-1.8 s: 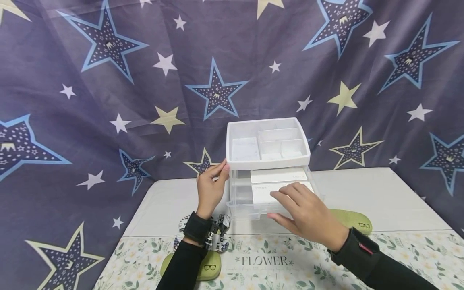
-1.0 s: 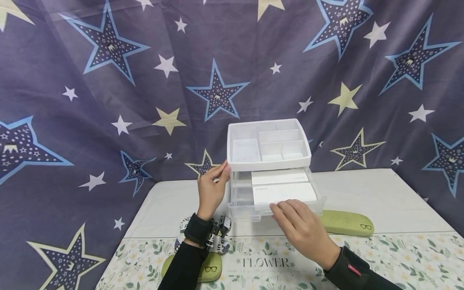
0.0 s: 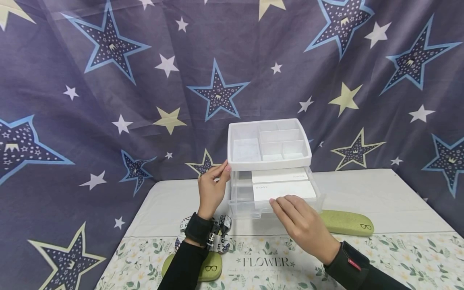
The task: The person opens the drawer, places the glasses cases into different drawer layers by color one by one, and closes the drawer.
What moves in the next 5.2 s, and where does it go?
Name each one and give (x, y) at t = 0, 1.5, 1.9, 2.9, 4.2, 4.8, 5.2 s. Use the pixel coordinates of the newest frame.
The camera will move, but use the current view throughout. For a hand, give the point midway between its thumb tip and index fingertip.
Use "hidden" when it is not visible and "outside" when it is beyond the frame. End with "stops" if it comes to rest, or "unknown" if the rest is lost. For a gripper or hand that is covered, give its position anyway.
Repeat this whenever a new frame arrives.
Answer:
clear plastic drawer containing white boxes: (275, 193) (273, 185) (273, 183) (271, 179) (270, 174) stops
right hand: (268, 203) (264, 188) (263, 185) (261, 179) (259, 174) stops

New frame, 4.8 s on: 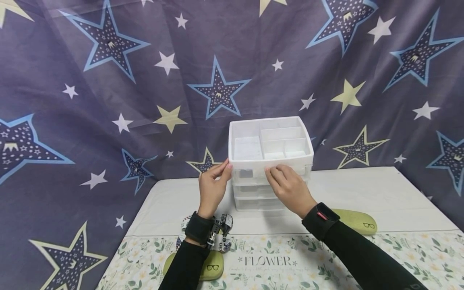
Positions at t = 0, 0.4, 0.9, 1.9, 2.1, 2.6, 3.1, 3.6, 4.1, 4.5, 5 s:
right hand: (260, 172) (260, 172) (261, 171) (259, 184) stops

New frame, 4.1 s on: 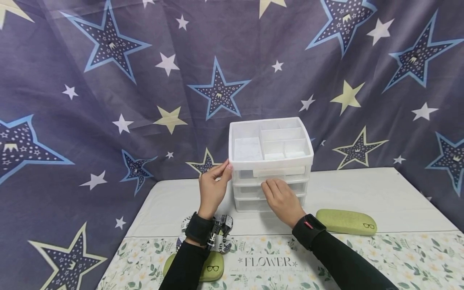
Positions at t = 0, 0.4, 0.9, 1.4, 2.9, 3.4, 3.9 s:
clear plastic drawer: (270, 189) (270, 190) (270, 191) (270, 192) (270, 194) (271, 197) (271, 200)
right hand: (258, 184) (257, 184) (258, 186) (258, 187) (257, 188) (258, 191) (258, 195)

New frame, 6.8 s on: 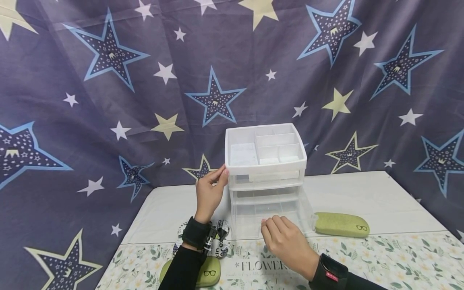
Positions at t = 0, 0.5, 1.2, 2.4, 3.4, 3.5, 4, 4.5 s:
right hand: (258, 222) (258, 224) (255, 231) (284, 210) (317, 216) (318, 218) (325, 224) (325, 224)

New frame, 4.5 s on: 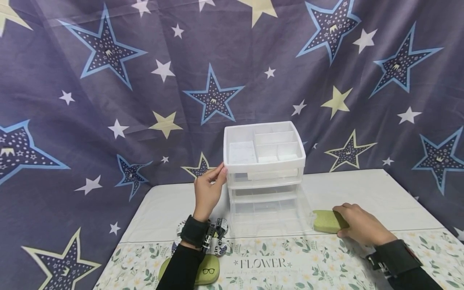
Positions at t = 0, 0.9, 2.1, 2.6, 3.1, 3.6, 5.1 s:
green glasses case: (339, 222) (347, 212) (322, 187) (301, 188) (281, 193) (274, 200) (275, 208)
right hand: (324, 222) (335, 212) (309, 188) (291, 189) (272, 193) (264, 200) (266, 209)

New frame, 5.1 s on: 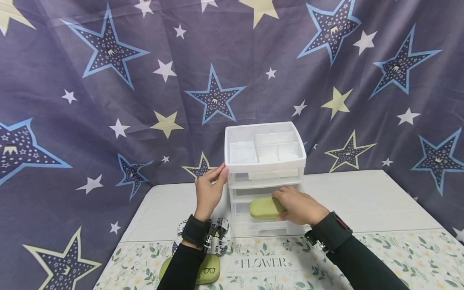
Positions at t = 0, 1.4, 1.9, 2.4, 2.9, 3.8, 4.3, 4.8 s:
green glasses case: (276, 208) (276, 204) (276, 200) (275, 198) stops
right hand: (267, 209) (279, 206) (278, 203) (276, 200) (279, 200) (296, 167) (295, 167) (293, 170)

